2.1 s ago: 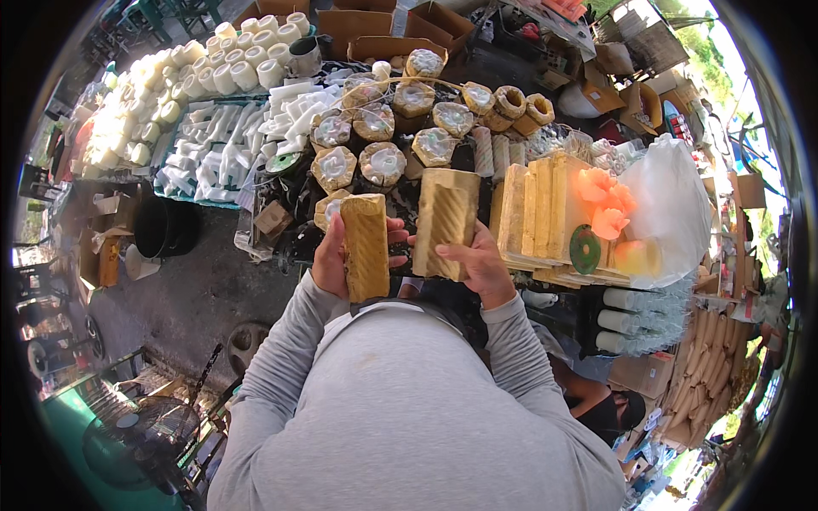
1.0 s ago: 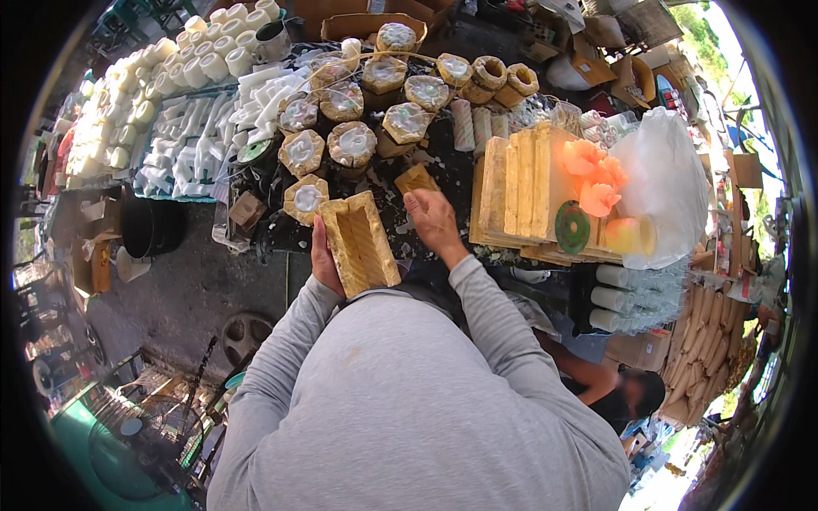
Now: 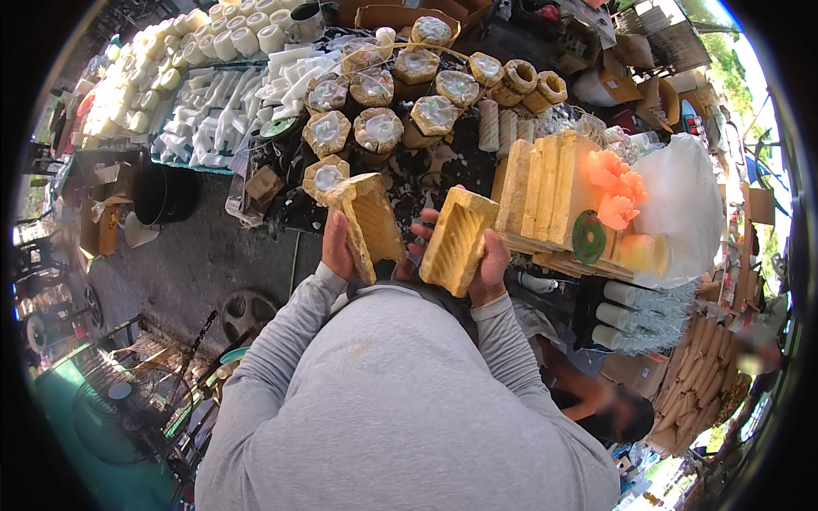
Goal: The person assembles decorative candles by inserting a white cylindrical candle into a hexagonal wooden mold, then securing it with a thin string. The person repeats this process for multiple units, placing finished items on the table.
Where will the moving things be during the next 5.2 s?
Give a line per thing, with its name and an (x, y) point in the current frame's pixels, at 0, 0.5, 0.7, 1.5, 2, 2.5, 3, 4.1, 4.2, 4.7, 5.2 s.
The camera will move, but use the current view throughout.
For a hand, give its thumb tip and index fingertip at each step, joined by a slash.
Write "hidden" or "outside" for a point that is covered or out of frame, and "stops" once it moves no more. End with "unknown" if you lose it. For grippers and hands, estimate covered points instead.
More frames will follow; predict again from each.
ridged wooden mold section: (354, 230) (359, 211) (375, 225) (380, 221) (380, 218) (381, 217) (382, 217) (379, 211) (380, 212) (389, 217) (397, 221)
ridged wooden mold section: (378, 218) (370, 187) (383, 198) (393, 202) (392, 198) (394, 200) (395, 200) (380, 196) (378, 196) (392, 200) (405, 204)
ridged wooden mold section: (458, 240) (395, 216) (412, 217) (408, 229) (408, 225) (409, 225) (409, 226) (404, 212) (404, 213) (415, 217) (425, 222)
black rubber band: hidden hidden hidden hidden hidden hidden (440, 212) (394, 212) (391, 210) (397, 216) (401, 221)
left hand: (328, 213)/(356, 196) (375, 232)/(369, 190) (391, 262)/(377, 194) (401, 246)/(383, 195) (403, 243)/(383, 193) (401, 242)/(385, 193) (401, 242)/(385, 195) (405, 230)/(386, 182) (407, 227)/(386, 182) (410, 227)/(392, 180) (411, 244)/(406, 193)
right hand: (468, 230)/(438, 200) (375, 244)/(403, 182) (393, 258)/(398, 189) (409, 232)/(406, 196) (410, 223)/(409, 196) (442, 187)/(440, 178) (437, 220)/(444, 188) (392, 224)/(383, 184) (392, 220)/(381, 182) (380, 204)/(379, 172) (394, 197)/(410, 185)

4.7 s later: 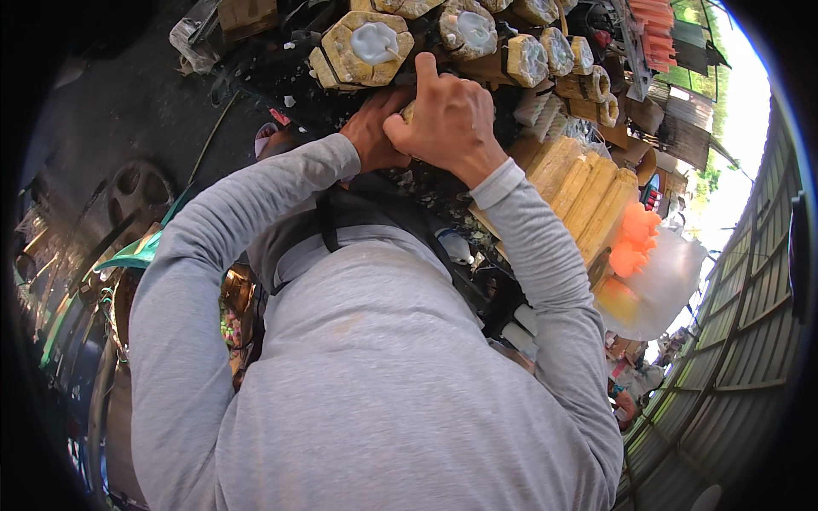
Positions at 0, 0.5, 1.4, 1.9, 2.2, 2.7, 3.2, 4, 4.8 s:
ridged wooden mold section: (407, 136) (411, 147) (396, 138) (409, 119) (409, 119) (409, 119) (409, 119) (409, 119) (585, 154)
ridged wooden mold section: (430, 119) (440, 132) (427, 126) (439, 108) (439, 108) (439, 108) (439, 108) (439, 108) (604, 144)
ridged wooden mold section: (435, 152) (442, 163) (416, 160) (435, 135) (435, 135) (435, 135) (435, 135) (435, 135) (577, 161)
black rubber band: (409, 139) (397, 144) hidden hidden hidden hidden hidden hidden (549, 122)
black rubber band: hidden hidden hidden (486, 142) (432, 187) (412, 122) (407, 94) hidden (590, 163)
left hand: (405, 157)/(417, 91) (394, 176)/(422, 115) (372, 102)/(404, 125) (395, 207)/(376, 195) (421, 201)/(418, 179) (388, 123)/(378, 93) (382, 94)/(380, 101) (368, 102)/(354, 103) (308, 161)/(301, 146)
right hand: (405, 115)/(427, 75) (425, 115)/(440, 110) (423, 131)/(415, 130) (479, 147)/(477, 146) (440, 202)/(435, 188) (470, 107)/(451, 98) (435, 89)/(427, 102) (427, 88)/(429, 101) (580, 188)/(615, 152)

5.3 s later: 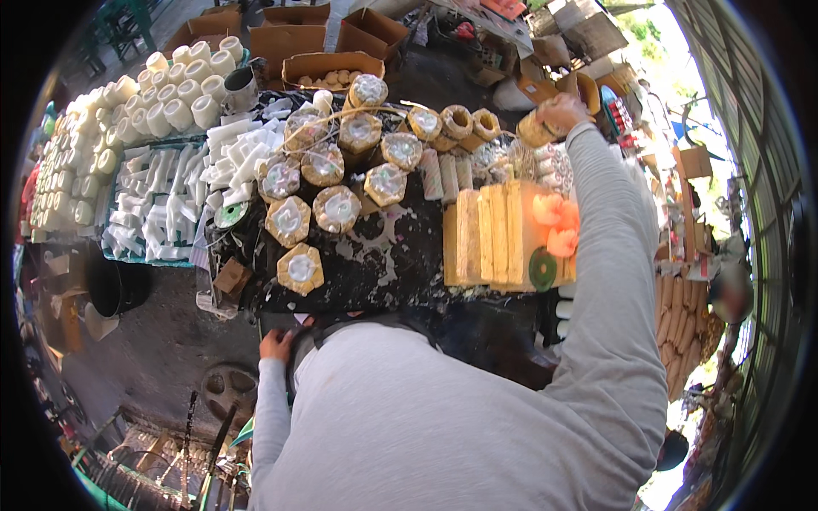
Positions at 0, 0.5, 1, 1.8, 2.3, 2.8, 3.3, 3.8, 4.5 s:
ridged wooden mold section: (537, 128) (497, 119) (501, 139) stops
ridged wooden mold section: (534, 124) (496, 117) (501, 138) (508, 135) stops
ridged wooden mold section: (538, 133) (498, 124) (500, 147) stops
yellow hexagonal mold section: (422, 124) (422, 124) (422, 124) (422, 124) (414, 127) (437, 109) (391, 261) (374, 290) (372, 280)
yellow hexagonal mold section: (426, 120) (426, 120) (426, 120) (426, 120) (416, 124) (440, 104) (394, 256) (376, 288) (377, 277)
yellow hexagonal mold section: (428, 126) (428, 126) (428, 126) (428, 126) (418, 131) (443, 113) (394, 268) (377, 294) (382, 286)
black rubber band: hidden hidden hidden hidden hidden (438, 110) (398, 252) (406, 251) (412, 250)
left hand: (292, 334)/(282, 334) (304, 408)/(301, 407) (301, 391)/(297, 387) (301, 396)/(296, 394) (293, 384)/(288, 387) (288, 373)/(282, 372) (385, 299)/(371, 250) (382, 302)/(364, 265) (373, 316)/(349, 283)
right hand: (538, 118)/(555, 104) (505, 130)/(507, 106) (510, 148)/(504, 127) (496, 112)/(497, 101) (429, 145)/(402, 119) (471, 109)/(434, 85) (413, 272)/(402, 217) (370, 286)/(372, 263) (429, 230)/(416, 234)

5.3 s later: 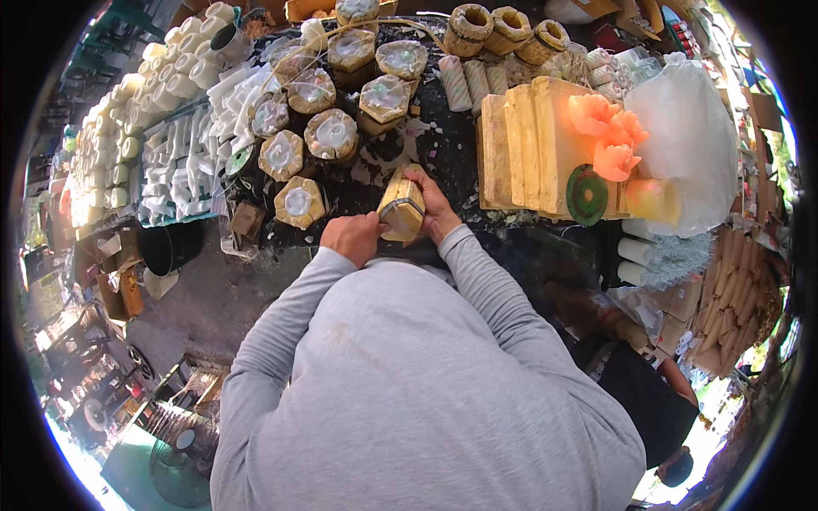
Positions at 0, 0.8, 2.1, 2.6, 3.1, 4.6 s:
yellow hexagonal mold section: (397, 208) (394, 197) (391, 223) (390, 217) (374, 215) (373, 185)
yellow hexagonal mold section: (403, 204) (397, 193) (399, 214) (399, 213) (392, 228) (396, 201)
yellow hexagonal mold section: (409, 211) (398, 201) (412, 225) (410, 213) (408, 195) (439, 172)
white spiral-ridged candle: hidden hidden hidden hidden (396, 212) (423, 197)
black rubber band: (401, 203) (407, 161) hidden hidden hidden hidden
left hand: (386, 240)/(372, 228) (397, 183)/(396, 171) (403, 218)/(381, 179) (394, 191)/(399, 191) (386, 185)/(398, 197) (380, 210)/(363, 197)
right hand: (407, 171)/(395, 177) (415, 182)/(415, 181) (384, 198)/(393, 180) (396, 231)/(402, 161) (401, 216)/(383, 179) (410, 208)/(427, 194)

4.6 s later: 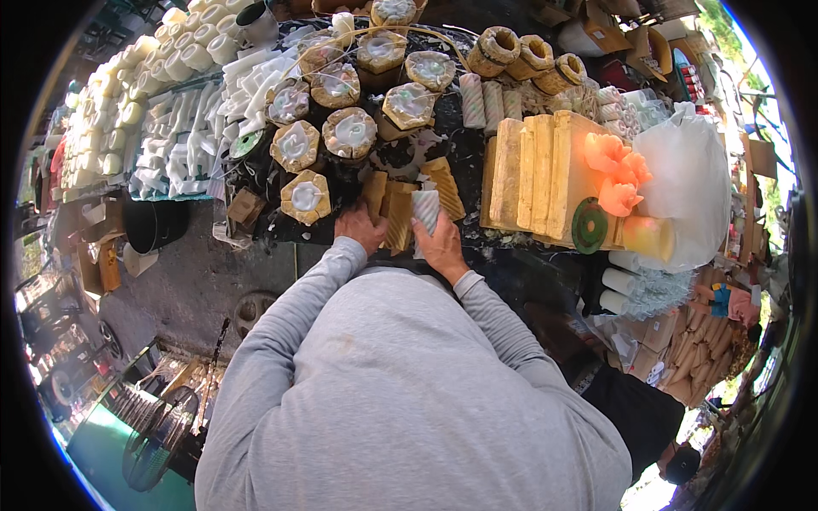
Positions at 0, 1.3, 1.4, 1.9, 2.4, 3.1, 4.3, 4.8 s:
yellow hexagonal mold section: (373, 194) (362, 222) (361, 221) (368, 220) (371, 226) (364, 227) (378, 221) (385, 223)
yellow hexagonal mold section: (397, 213) (400, 217) (398, 214) (402, 213) (398, 221) (386, 221) (385, 200) (389, 201)
yellow hexagonal mold section: (444, 187) (444, 187) (444, 187) (444, 187) (444, 187) (453, 186) (400, 217) (405, 218)
white spiral-ridged candle: (426, 212) (491, 102) stops
left hand: (380, 220)/(364, 205) (361, 242)/(350, 214) (361, 241)/(354, 211) (354, 211)/(370, 205) (360, 204)/(387, 198) (365, 224)/(375, 205) (396, 233)/(368, 190) (403, 235)/(382, 190)
right hand: (411, 221)/(428, 210) (400, 228)/(418, 224) (398, 224)/(417, 219) (402, 234)/(417, 216) (397, 233)/(407, 212) (439, 196)/(452, 180) (371, 242)/(392, 187) (375, 242)/(395, 179)

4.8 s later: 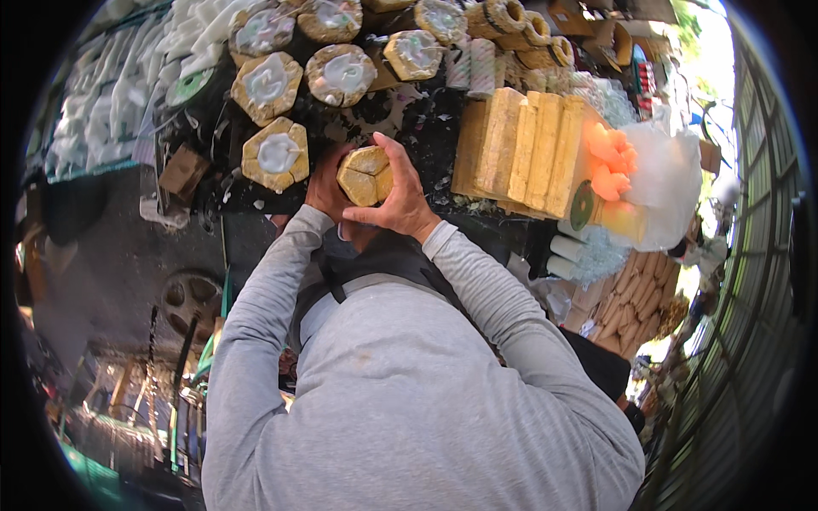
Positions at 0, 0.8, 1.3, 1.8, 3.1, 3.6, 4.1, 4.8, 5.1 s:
yellow hexagonal mold section: (357, 187) (348, 178) (350, 175) (356, 168) (366, 176) (370, 162) (384, 216) (342, 175) (342, 175)
yellow hexagonal mold section: (364, 161) (363, 153) (366, 149) (361, 138) (373, 156) (389, 141) (391, 206) (351, 158) (351, 158)
yellow hexagonal mold section: (382, 181) (377, 175) (381, 169) (385, 165) (391, 172) (401, 164) (404, 199) (368, 171) (368, 171)
black rubber band: hidden hidden (419, 170) (374, 169) (363, 183) (364, 175) (366, 182) hidden hidden
left hand: (372, 200)/(349, 148) (379, 179)/(335, 145) (379, 178)/(337, 144) (381, 174)/(344, 137) (397, 180)/(352, 147) (387, 184)/(346, 146) (366, 192)/(374, 171) (336, 201)/(362, 208) (401, 224)/(390, 207)
right hand: (350, 211)/(380, 136) (395, 178)/(396, 169) (417, 177)/(410, 144) (370, 193)/(372, 152) (379, 196)/(358, 136) (419, 131)/(413, 127) (414, 251)/(416, 181) (425, 126)/(426, 116) (441, 217)/(435, 210)

